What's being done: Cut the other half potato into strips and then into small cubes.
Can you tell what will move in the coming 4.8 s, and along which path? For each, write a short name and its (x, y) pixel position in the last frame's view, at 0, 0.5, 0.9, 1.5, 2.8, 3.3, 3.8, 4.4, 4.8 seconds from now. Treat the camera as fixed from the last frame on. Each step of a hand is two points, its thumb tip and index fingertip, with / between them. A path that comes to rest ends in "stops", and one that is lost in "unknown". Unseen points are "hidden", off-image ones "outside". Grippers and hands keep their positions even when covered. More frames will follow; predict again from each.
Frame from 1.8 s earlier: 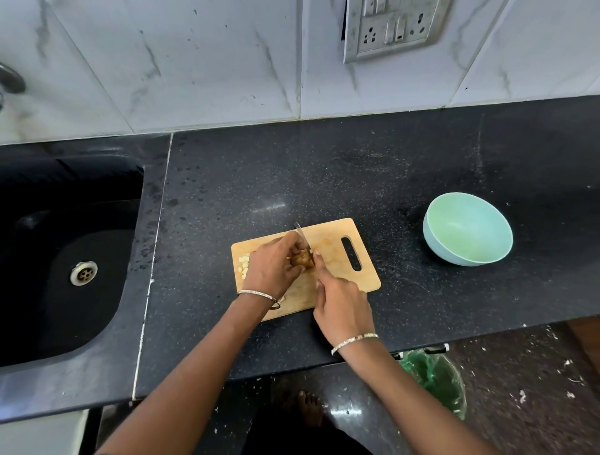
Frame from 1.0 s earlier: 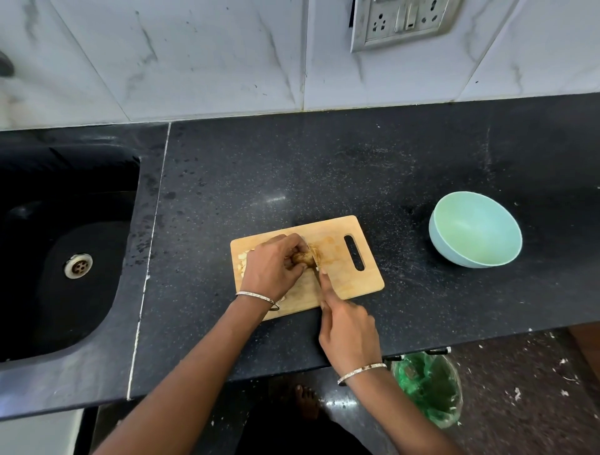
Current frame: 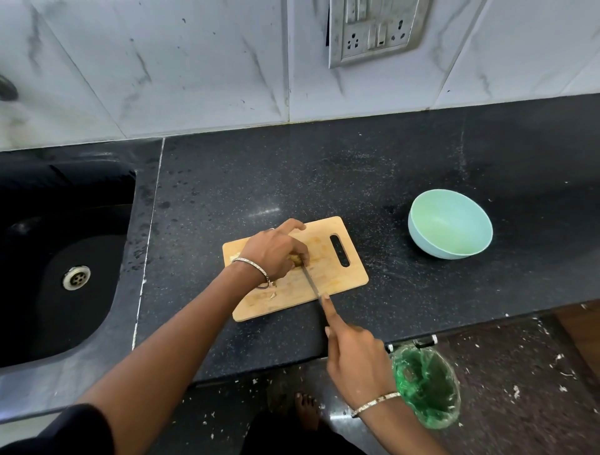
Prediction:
small kitchen knife: (314, 288) (301, 263) (297, 258) (295, 255) (313, 271) (296, 261) stops
left hand: (292, 260)/(306, 260) (297, 269)/(288, 251) (292, 266)/(287, 259) (291, 265)/(287, 258) (290, 267)/(289, 238) (288, 264)/(286, 254) stops
right hand: (329, 327)/(328, 285) (314, 298)/(311, 256) (310, 296)/(307, 251) (306, 291)/(303, 248) (326, 308)/(322, 265) (307, 296)/(304, 256) (306, 293)/(302, 251) (305, 287)/(298, 250) (307, 297)/(302, 254)

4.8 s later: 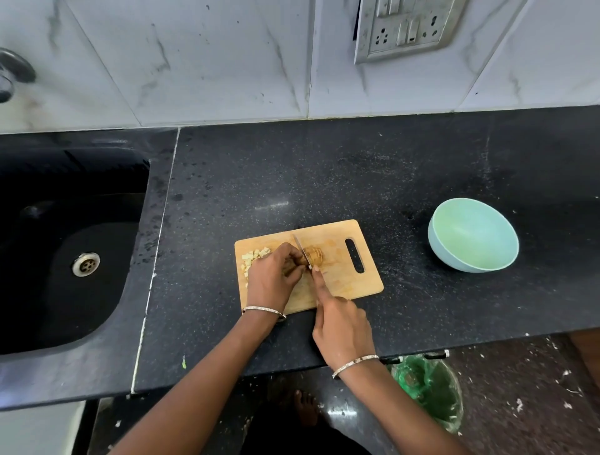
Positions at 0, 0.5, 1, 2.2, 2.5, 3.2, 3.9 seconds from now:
small kitchen knife: (307, 262) (307, 262) (312, 274) (327, 289) (323, 268) (313, 268) (326, 264)
left hand: (303, 268)/(299, 260) (303, 268)/(299, 259) (303, 268)/(300, 255) (291, 265)/(294, 239) (309, 278)/(297, 245) (304, 271)/(298, 258) (299, 270)/(299, 270)
right hand: (320, 303)/(317, 258) (319, 303)/(316, 259) (325, 314)/(322, 269) (339, 336)/(338, 290) (335, 307)/(333, 265) (326, 307)/(326, 266) (336, 305)/(335, 264)

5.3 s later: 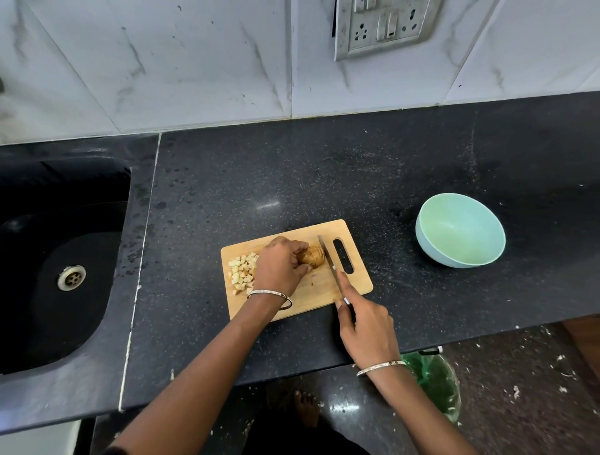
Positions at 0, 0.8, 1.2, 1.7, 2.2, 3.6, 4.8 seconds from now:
small kitchen knife: (332, 266) (313, 265) (310, 263) (311, 264) (310, 263) (316, 279) (306, 275)
left hand: (310, 265)/(307, 242) (306, 265)/(304, 259) (305, 263)/(305, 257) (304, 264)/(305, 258) (304, 263)/(304, 257) (305, 264)/(305, 255) (294, 263)/(289, 255)
right hand: (340, 301)/(337, 263) (325, 305)/(321, 262) (324, 302)/(319, 259) (326, 304)/(320, 260) (325, 302)/(317, 259) (327, 310)/(317, 274) (320, 303)/(311, 270)

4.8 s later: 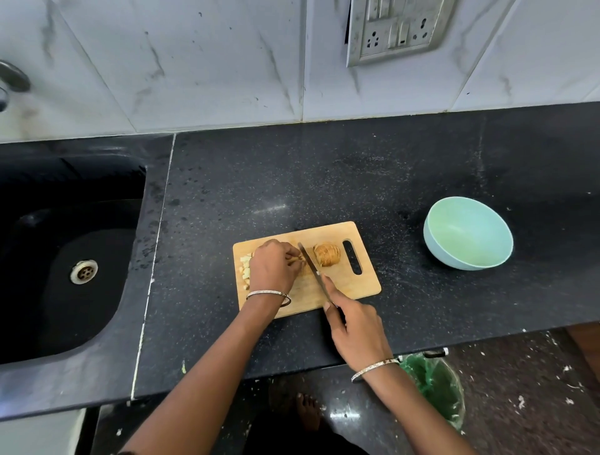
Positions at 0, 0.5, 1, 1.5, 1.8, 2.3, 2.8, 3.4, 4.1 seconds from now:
small kitchen knife: (316, 272) (308, 265) (317, 265) (316, 264) (313, 263) (308, 269) (317, 266) (337, 265) (339, 263)
left hand: (303, 261)/(299, 253) (300, 262)/(301, 259) (294, 259)/(294, 251) (304, 258)/(304, 254) (302, 257)/(303, 254) (299, 261)/(293, 252) (279, 252)/(279, 246) (309, 251)/(308, 235) (325, 262)/(318, 251)
right hand: (329, 300)/(321, 267) (321, 297)/(314, 258) (330, 299)/(323, 261) (328, 292)/(319, 261) (326, 294)/(316, 259) (320, 297)/(312, 264) (328, 296)/(321, 260) (349, 298)/(342, 266) (350, 293)/(346, 264)

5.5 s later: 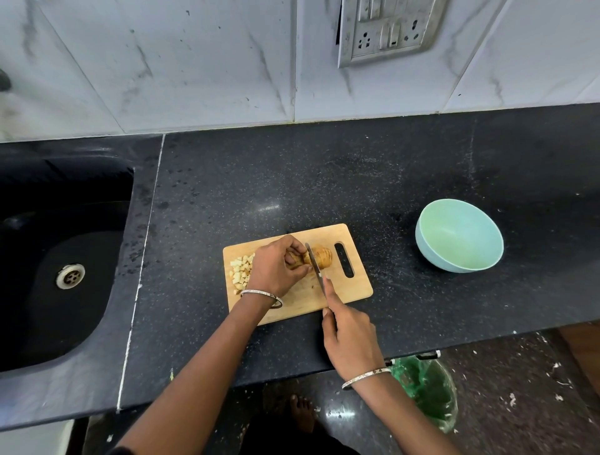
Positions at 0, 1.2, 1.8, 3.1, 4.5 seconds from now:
small kitchen knife: (318, 272) (308, 269) (312, 280) (311, 269) (337, 266)
left hand: (311, 270)/(304, 254) (302, 266)/(296, 252) (303, 267)/(297, 254) (293, 266)/(290, 247) (324, 267)/(317, 251)
right hand: (325, 308)/(326, 269) (319, 306)/(315, 269) (327, 319)/(322, 278) (324, 306)/(320, 266) (346, 297)/(344, 265)

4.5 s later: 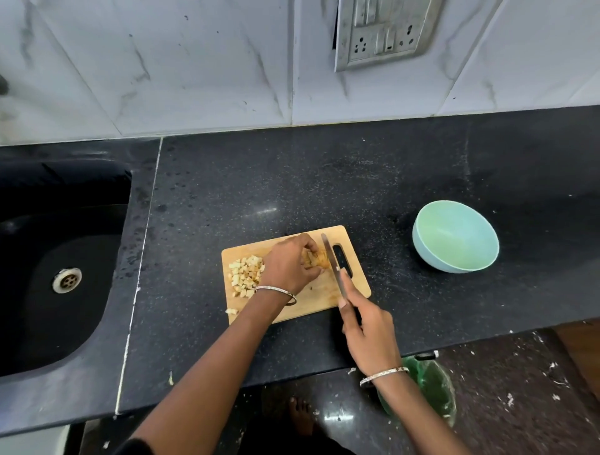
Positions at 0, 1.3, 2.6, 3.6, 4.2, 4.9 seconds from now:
small kitchen knife: (336, 267) (314, 272) (306, 272) (311, 281) (300, 272) (315, 272)
left hand: (323, 269)/(316, 252) (306, 273)/(298, 257) (299, 274)/(291, 257) (300, 275)/(290, 257) (295, 271)/(291, 261) (293, 271)/(291, 257)
right hand: (344, 298)/(343, 266) (325, 305)/(320, 270) (318, 304)/(311, 270) (328, 322)/(319, 281) (313, 307)/(307, 268) (328, 308)/(321, 269)

